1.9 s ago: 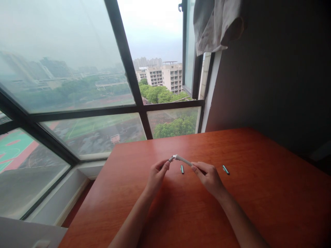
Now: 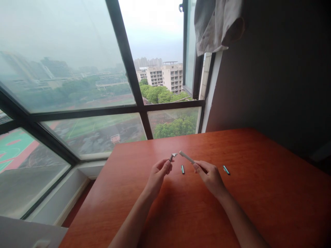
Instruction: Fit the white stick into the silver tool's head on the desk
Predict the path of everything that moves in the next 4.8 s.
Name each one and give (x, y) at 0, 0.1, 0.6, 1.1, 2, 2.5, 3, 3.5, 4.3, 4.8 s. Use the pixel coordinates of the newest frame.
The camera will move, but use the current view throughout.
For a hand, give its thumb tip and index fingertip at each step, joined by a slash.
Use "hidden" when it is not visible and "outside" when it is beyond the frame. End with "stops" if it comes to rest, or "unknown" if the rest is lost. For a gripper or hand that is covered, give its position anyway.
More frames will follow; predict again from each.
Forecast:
silver razor handle: (171, 160) (171, 160) (172, 160) (173, 162) (172, 162) (169, 159) (175, 165) (171, 161) (172, 164) (172, 164)
left hand: (169, 161)/(173, 161) (172, 163)/(175, 162) (172, 164)/(175, 161) (173, 164)/(176, 163) (173, 165)/(175, 162) (170, 162)/(171, 159) (176, 167)/(179, 168) (172, 164)/(174, 167) (171, 166)/(174, 163) (172, 166)/(174, 164)
right hand: (196, 165)/(192, 167) (195, 165)/(191, 168) (194, 166)/(191, 170) (195, 165)/(191, 167) (195, 166)/(190, 168) (195, 166)/(192, 167) (193, 167)/(190, 175) (196, 165)/(192, 174) (193, 168)/(191, 167) (194, 167)/(191, 167)

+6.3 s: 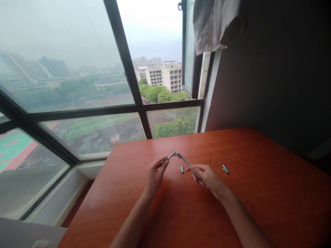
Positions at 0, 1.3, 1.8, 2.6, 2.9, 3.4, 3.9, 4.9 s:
silver razor handle: (167, 159) (170, 159) (171, 160) (170, 159) (172, 160) (172, 161) (174, 161) (167, 159)
left hand: (169, 162)/(170, 159) (171, 163)/(172, 160) (173, 163)/(175, 161) (171, 163)/(173, 160) (172, 164)/(174, 162) (173, 164)/(174, 163) (173, 165)/(175, 164) (168, 162)/(170, 159)
right hand: (193, 166)/(186, 171) (192, 165)/(184, 169) (190, 167)/(187, 166) (192, 165)/(187, 164) (194, 165)/(188, 163) (195, 165)/(190, 165) (195, 164)/(190, 167) (191, 166)/(188, 173)

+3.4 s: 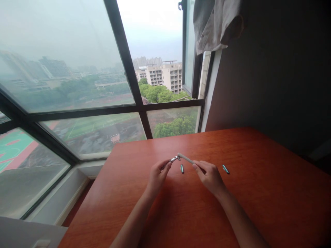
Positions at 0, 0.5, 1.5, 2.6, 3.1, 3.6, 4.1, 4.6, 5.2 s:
white stick-like toothbrush: (193, 163) (193, 162) (190, 167) (214, 167) (215, 168) (217, 170) stops
teal and black razor cartridge: (182, 169) (182, 169) (182, 169) (182, 169) (182, 169) (182, 169) (182, 169) (182, 168) (184, 158)
right hand: (195, 165)/(190, 165) (195, 164)/(190, 166) (191, 166)/(188, 173) (212, 166)/(213, 166) (214, 165)/(214, 165) (188, 167)/(186, 160) (183, 174)/(181, 162) (184, 171)/(183, 169) (185, 161)/(183, 157)

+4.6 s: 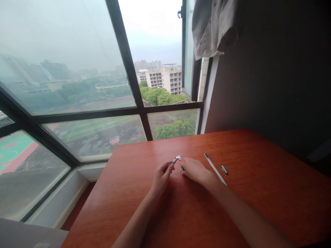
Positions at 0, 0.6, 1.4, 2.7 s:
silver razor handle: (174, 162) (173, 160) (181, 165) (181, 167)
teal and black razor cartridge: (183, 169) (184, 159) (191, 160) (190, 163)
left hand: (174, 166)/(176, 164) (173, 164)/(175, 163) (181, 171)/(183, 168) (182, 171)/(185, 169)
right hand: (185, 172)/(183, 171) (185, 162)/(183, 158) (195, 166)/(189, 156) (192, 169)/(186, 158)

